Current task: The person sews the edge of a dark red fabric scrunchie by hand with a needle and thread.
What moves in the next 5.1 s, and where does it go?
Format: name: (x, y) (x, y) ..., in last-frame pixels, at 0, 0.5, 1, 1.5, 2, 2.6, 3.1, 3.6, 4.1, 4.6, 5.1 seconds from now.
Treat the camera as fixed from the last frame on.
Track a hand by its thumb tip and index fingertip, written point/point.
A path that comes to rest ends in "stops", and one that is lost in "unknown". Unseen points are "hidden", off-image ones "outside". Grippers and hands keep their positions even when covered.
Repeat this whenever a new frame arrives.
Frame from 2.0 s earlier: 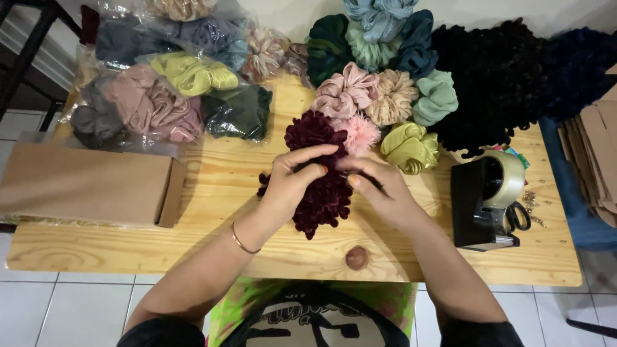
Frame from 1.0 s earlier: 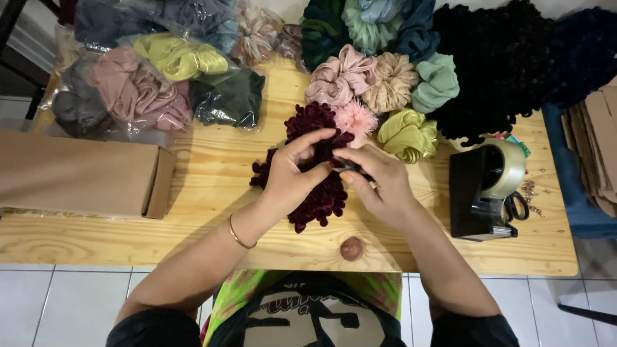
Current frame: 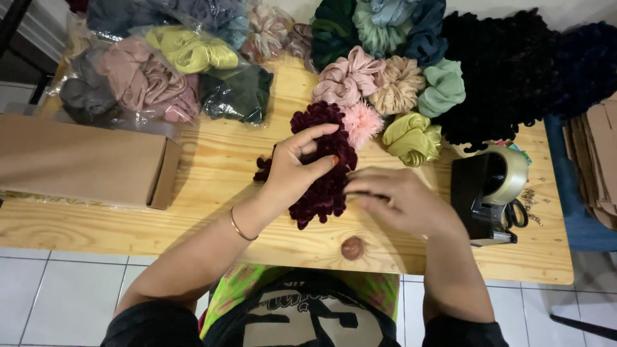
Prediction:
small black thread snips: (372, 196) (369, 171) (377, 160) (384, 166) (388, 156) (377, 155) (366, 168) (368, 161) (353, 169) (374, 161) (374, 167)
left hand: (339, 156)/(340, 121) (342, 163)/(345, 126) (336, 166)/(347, 130) (332, 159)/(338, 121) (335, 161)/(349, 145) (334, 167)/(346, 139) (338, 173)/(349, 134) (337, 171)/(346, 133) (347, 167)/(346, 157) (343, 165)/(346, 138) (342, 173)/(349, 129)
right hand: (358, 198)/(345, 191) (356, 165)/(349, 161) (364, 153)/(356, 145) (372, 158)/(361, 151) (380, 144)/(367, 142) (368, 155)/(362, 146) (352, 165)/(343, 149) (376, 151)/(362, 152) (361, 154)/(353, 169) (366, 156)/(352, 146) (360, 166)/(354, 151)

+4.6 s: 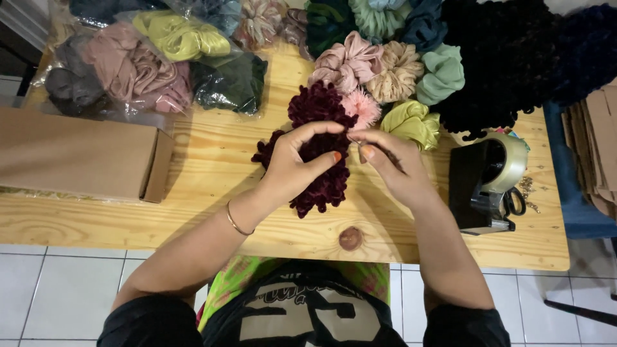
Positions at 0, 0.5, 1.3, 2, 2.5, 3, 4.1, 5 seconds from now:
small black thread snips: (371, 149) (372, 156) (357, 173) (373, 151) (366, 154) (368, 152) (382, 146) (375, 156)
left hand: (340, 154)/(342, 126) (339, 162)/(346, 116) (329, 135)/(331, 112) (338, 152)/(341, 114) (324, 122)/(329, 117) (331, 136)/(332, 117) (337, 147)/(339, 125) (336, 154)/(347, 124)
right hand: (363, 145)/(349, 134) (357, 155)/(351, 139) (345, 170)/(333, 163) (362, 141)/(349, 134) (354, 147)/(344, 143) (357, 151)/(349, 137) (389, 134)/(372, 129) (357, 151)/(350, 142)

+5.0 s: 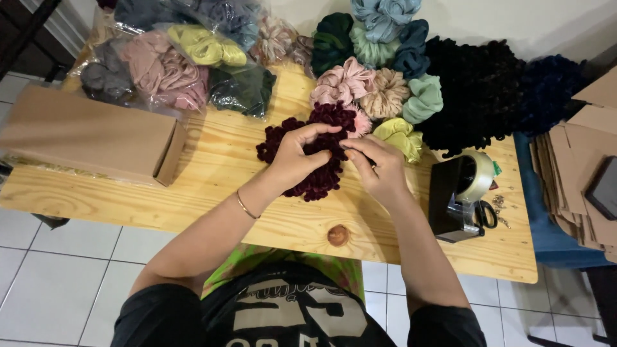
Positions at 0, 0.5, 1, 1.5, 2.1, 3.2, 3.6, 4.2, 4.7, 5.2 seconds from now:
small black thread snips: (362, 156) (367, 153) (357, 160) (356, 157) (366, 153) (360, 159) (353, 163) (350, 153) (375, 132) (363, 149)
left hand: (329, 153)/(340, 127) (329, 152)/(339, 128) (326, 136)/(328, 122) (329, 148)/(335, 122) (331, 152)/(335, 115) (335, 152)/(336, 115) (323, 149)/(326, 111) (336, 175)/(338, 113) (337, 162)/(335, 124) (335, 168)/(337, 138)
right hand: (347, 151)/(341, 143) (355, 143)/(346, 138) (341, 153)/(332, 145) (340, 152)/(335, 145) (354, 144)/(346, 136) (344, 152)/(336, 148) (340, 158)/(333, 149) (331, 151)/(345, 131) (363, 139)/(363, 127) (338, 145)/(344, 129)

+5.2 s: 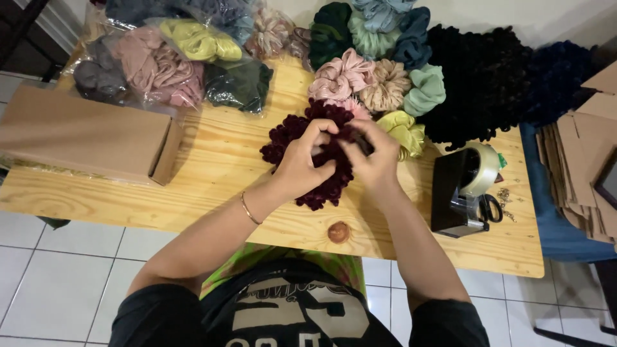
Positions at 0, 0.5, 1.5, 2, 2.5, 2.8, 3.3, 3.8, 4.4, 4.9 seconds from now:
small black thread snips: (362, 143) (373, 126) (353, 149) (354, 145) (361, 138) (359, 141) (364, 147) (369, 141) (359, 141) (345, 152)
left hand: (334, 163)/(336, 132) (324, 165)/(350, 151) (333, 147)/(338, 121) (335, 146)/(337, 114) (337, 149)/(339, 116) (336, 149)/(339, 118) (333, 146)/(336, 115) (336, 146)/(337, 111) (338, 145)/(342, 119) (342, 148)/(337, 142)
right hand: (336, 139)/(342, 122) (354, 131)/(357, 130) (338, 150)/(334, 134) (344, 141)/(334, 131) (354, 135)/(366, 134) (351, 140)/(365, 142) (354, 143)/(360, 138) (360, 142)/(355, 128) (369, 136)/(355, 132) (354, 140)/(345, 146)

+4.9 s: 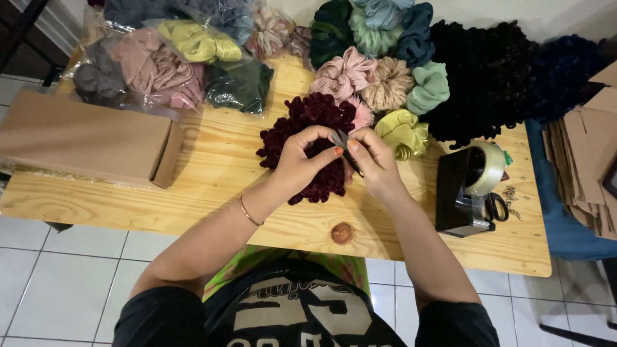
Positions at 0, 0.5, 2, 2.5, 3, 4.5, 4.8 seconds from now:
small black thread snips: (347, 152) (364, 142) (369, 135) (375, 130) (362, 136) (375, 132) (380, 136)
left hand: (344, 149)/(340, 143) (339, 143)/(343, 131) (333, 152)/(344, 126) (333, 157)/(348, 148) (335, 153)/(342, 140) (333, 157)/(339, 150) (323, 154)/(344, 138)
right hand: (356, 141)/(347, 147) (365, 138)/(352, 124) (351, 130)/(357, 122) (359, 124)/(359, 119) (344, 133)/(347, 122) (349, 135)/(357, 122) (369, 128)/(362, 123)

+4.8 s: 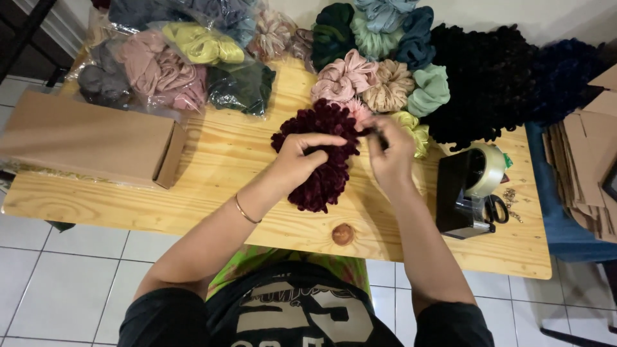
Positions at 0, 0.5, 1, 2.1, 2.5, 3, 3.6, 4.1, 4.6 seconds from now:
small black thread snips: (381, 139) (364, 149) (386, 148) (345, 157) (362, 151) (348, 157) (343, 167) (356, 157) (352, 160)
left hand: (324, 156)/(345, 140) (329, 156)/(344, 129) (329, 155)/(344, 126) (327, 153)/(339, 126) (328, 154)/(338, 117) (330, 156)/(340, 117) (332, 138)/(334, 121) (341, 154)/(342, 125) (337, 153)/(337, 125)
right hand: (370, 131)/(363, 126) (337, 147)/(346, 138) (365, 135)/(369, 129) (337, 154)/(332, 141) (349, 147)/(344, 132) (339, 154)/(334, 139) (331, 163)/(327, 155) (348, 155)/(339, 140) (342, 156)/(335, 143)

